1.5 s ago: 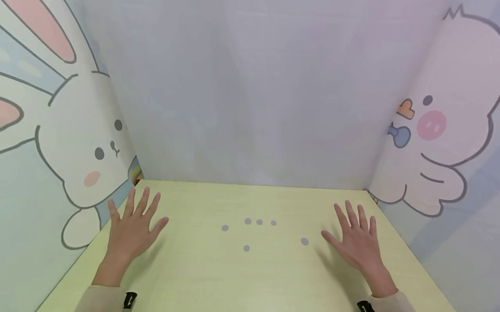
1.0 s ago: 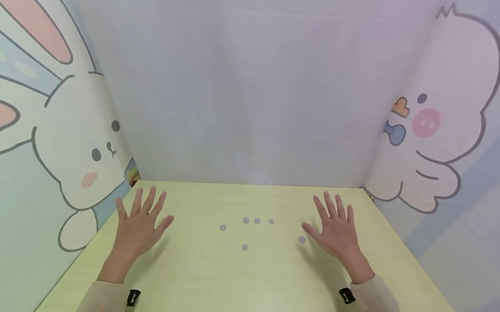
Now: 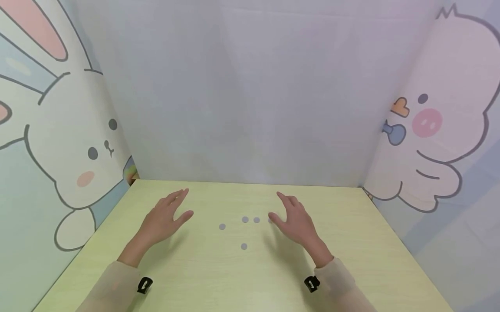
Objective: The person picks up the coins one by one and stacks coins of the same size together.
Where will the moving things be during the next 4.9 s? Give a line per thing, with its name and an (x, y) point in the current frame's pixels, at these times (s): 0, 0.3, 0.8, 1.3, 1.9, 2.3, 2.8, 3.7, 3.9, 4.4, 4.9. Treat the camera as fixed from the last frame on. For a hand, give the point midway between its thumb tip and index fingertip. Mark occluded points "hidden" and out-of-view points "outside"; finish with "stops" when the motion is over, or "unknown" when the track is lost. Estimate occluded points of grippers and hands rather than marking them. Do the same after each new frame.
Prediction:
silver coin: (222, 226) (222, 226) (222, 226) (222, 226) (222, 226) (222, 226) (222, 226) (222, 227) (222, 228) (218, 232) (211, 237)
left hand: (186, 204) (192, 204) (201, 214) (206, 221) (211, 225) (215, 229) (216, 230) (217, 230) (217, 231) (213, 235) (205, 240)
right hand: (274, 205) (265, 208) (249, 219) (237, 226) (230, 229) (227, 230) (225, 231) (223, 231) (222, 231) (218, 235) (211, 241)

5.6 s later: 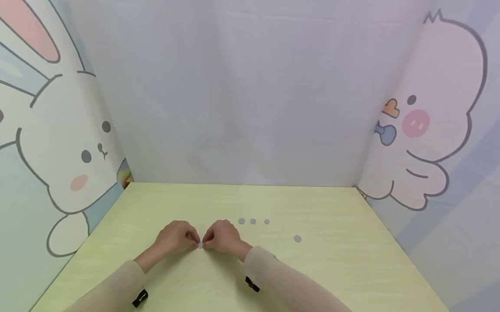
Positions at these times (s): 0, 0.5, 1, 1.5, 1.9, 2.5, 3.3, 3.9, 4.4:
silver coin: (201, 245) (198, 248) (196, 250) (194, 253) stops
left hand: (195, 249) (193, 252) (190, 254) (189, 257) stops
right hand: (201, 249) (198, 251) (196, 254) (194, 258) (195, 259) (209, 244) (252, 219) (254, 223) (253, 223)

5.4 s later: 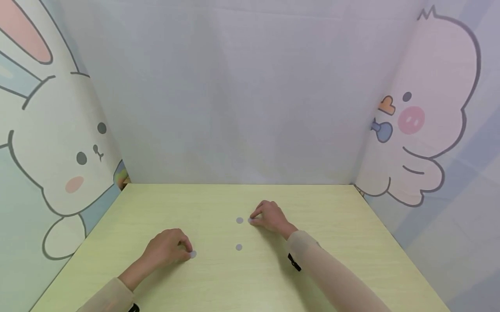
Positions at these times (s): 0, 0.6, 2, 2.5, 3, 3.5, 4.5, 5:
silver coin: (250, 220) (250, 221) (251, 222) (250, 221) (250, 222) (251, 224) (235, 234) (224, 239)
right hand: (250, 224) (250, 224) (252, 225) (250, 225) (250, 225) (251, 226) (234, 237) (223, 243)

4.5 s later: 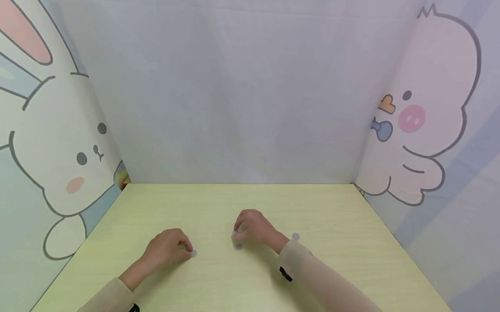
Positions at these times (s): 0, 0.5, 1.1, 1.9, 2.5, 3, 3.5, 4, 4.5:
silver coin: (234, 233) (224, 238) (211, 246) (200, 251) (195, 253) stops
right hand: (234, 237) (223, 243) (210, 250) (199, 255) (195, 258) (191, 256) (193, 254) (198, 255) (195, 257)

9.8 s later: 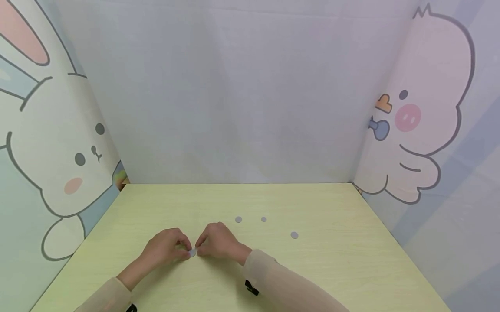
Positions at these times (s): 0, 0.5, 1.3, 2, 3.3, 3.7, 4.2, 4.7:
right hand: (195, 253) (209, 235) (235, 228) (242, 243) (238, 251) (236, 252) (232, 254) (230, 255)

